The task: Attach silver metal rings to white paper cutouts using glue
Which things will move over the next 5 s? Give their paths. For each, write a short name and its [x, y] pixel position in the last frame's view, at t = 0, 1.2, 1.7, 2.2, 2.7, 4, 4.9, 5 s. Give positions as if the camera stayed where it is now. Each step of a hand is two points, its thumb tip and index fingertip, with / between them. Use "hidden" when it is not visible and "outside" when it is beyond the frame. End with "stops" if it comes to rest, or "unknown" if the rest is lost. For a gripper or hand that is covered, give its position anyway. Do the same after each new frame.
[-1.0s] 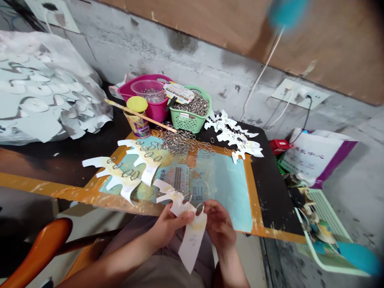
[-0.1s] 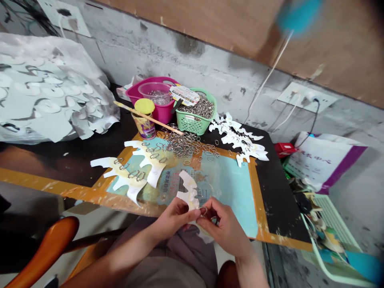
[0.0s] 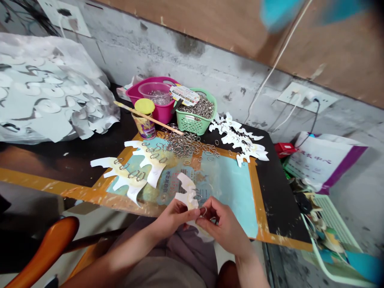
white paper cutout with metal rings: [192, 203] [191, 218] [192, 216] [192, 220] [191, 211] [186, 207] [192, 217] [192, 213]
left hand: [201, 211]/[199, 215] [198, 227]/[198, 236] [195, 206]/[189, 212] [193, 208]/[179, 218] [185, 197]/[187, 209] [198, 216]/[185, 222] [191, 206]/[188, 215] [185, 210]/[187, 208]
right hand: [196, 219]/[203, 218] [207, 214]/[208, 232] [207, 215]/[202, 225] [200, 212]/[209, 228] [201, 214]/[205, 229] [192, 201]/[195, 209] [200, 210]/[198, 220] [201, 208]/[203, 220]

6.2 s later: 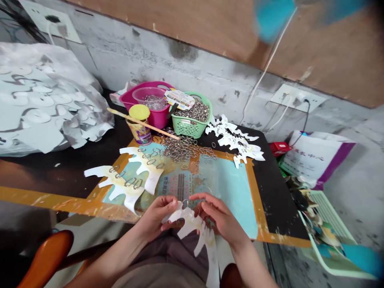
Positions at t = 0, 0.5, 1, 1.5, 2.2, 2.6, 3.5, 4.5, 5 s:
white paper cutout with metal rings: [191, 222] [198, 232] [199, 232] [196, 204] [196, 212] [210, 193] [245, 164] stops
white paper cutout with metal rings: [148, 165] [148, 165] [148, 165] [148, 165] [148, 165] [148, 165] [150, 179] [175, 197] [175, 197]
left hand: [179, 200]/[175, 213] [180, 195]/[171, 210] [184, 196]/[174, 209] [199, 215]/[196, 214] [197, 203]/[186, 216] [192, 217]/[192, 228] [149, 194]/[157, 191] [189, 207]/[186, 203] [187, 207]/[182, 202]
right hand: [200, 203]/[190, 203] [208, 208]/[196, 212] [206, 221]/[195, 210] [203, 205]/[204, 187] [201, 207]/[199, 206] [222, 184]/[215, 180] [179, 190]/[165, 186] [193, 198]/[190, 197] [192, 200]/[187, 200]

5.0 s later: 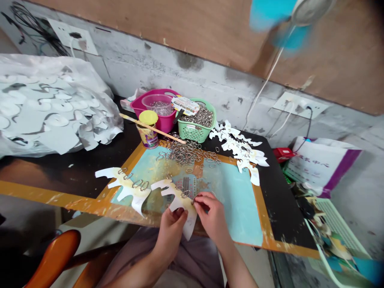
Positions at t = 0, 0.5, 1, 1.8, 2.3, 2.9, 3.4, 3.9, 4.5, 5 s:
white paper cutout with metal rings: [181, 199] [190, 205] [200, 217] [202, 217] [202, 219] [204, 220] [205, 220] [206, 224] [203, 222] [202, 221]
left hand: [192, 209]/[187, 205] [195, 240]/[198, 243] [201, 205]/[208, 200] [202, 210]/[204, 215] [200, 212]/[207, 217] [202, 215]/[208, 216] [203, 209]/[208, 212] [201, 214]/[203, 220] [199, 211]/[204, 217] [200, 214]/[205, 217]
right hand: [196, 203]/[192, 203] [206, 206]/[202, 211] [208, 208]/[203, 208] [211, 211]/[203, 214] [215, 215]/[205, 210] [220, 222]/[207, 213] [214, 228]/[211, 206] [209, 231]/[202, 216] [212, 227]/[203, 214] [207, 222]/[201, 210]

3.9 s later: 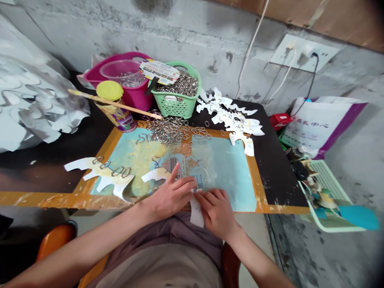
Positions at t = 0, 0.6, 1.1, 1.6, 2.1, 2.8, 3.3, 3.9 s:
white paper cutout with metal rings: [194, 202] [192, 201] [191, 199] [192, 204] [190, 202] [182, 224] [182, 200] [180, 207]
left hand: [189, 193]/[193, 198] [188, 191]/[193, 196] [189, 192]/[194, 195] [185, 205]/[193, 201] [186, 208]/[195, 200] [182, 211]/[177, 217] [174, 213]/[172, 220] [181, 198]/[184, 203]
right hand: [201, 206]/[192, 194] [203, 202]/[194, 192] [198, 198]/[192, 189] [197, 206]/[194, 201] [200, 193]/[201, 192] [189, 207]/[188, 186] [196, 193]/[202, 181] [191, 206]/[200, 183]

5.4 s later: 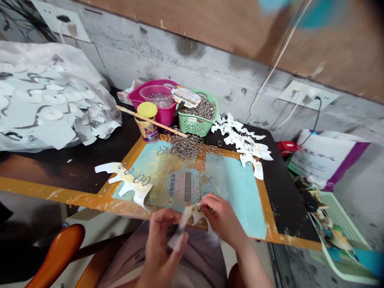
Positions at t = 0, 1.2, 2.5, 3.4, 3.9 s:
white paper cutout with metal rings: [190, 216] [198, 215] [200, 215] [198, 214] [198, 217]
left hand: [181, 230]/[173, 214] [199, 208]/[201, 213] [195, 216]/[204, 212] [191, 217]/[197, 216] [192, 221]/[199, 213]
right hand: [203, 206]/[200, 212] [206, 209]/[201, 212] [212, 218]/[202, 203] [204, 222]/[200, 219] [201, 221]/[200, 220]

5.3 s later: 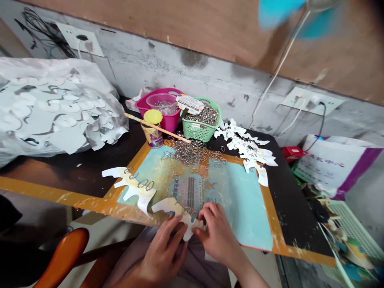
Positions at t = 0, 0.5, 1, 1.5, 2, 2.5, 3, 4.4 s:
white paper cutout with metal rings: [186, 218] [188, 213] [186, 216] [192, 221] [194, 215] [196, 207] [194, 211] [192, 208]
left hand: [180, 240]/[188, 227] [186, 257]/[186, 241] [197, 217]/[195, 230] [189, 221]/[195, 229] [200, 226]/[191, 216] [192, 206]/[189, 202] [195, 209]/[188, 203] [193, 205]/[186, 201]
right hand: [200, 228]/[200, 223] [200, 220]/[202, 205] [198, 228]/[206, 226] [203, 224]/[205, 230] [199, 210]/[204, 217] [203, 211]/[202, 212] [201, 222]/[201, 214] [201, 204]/[200, 202]

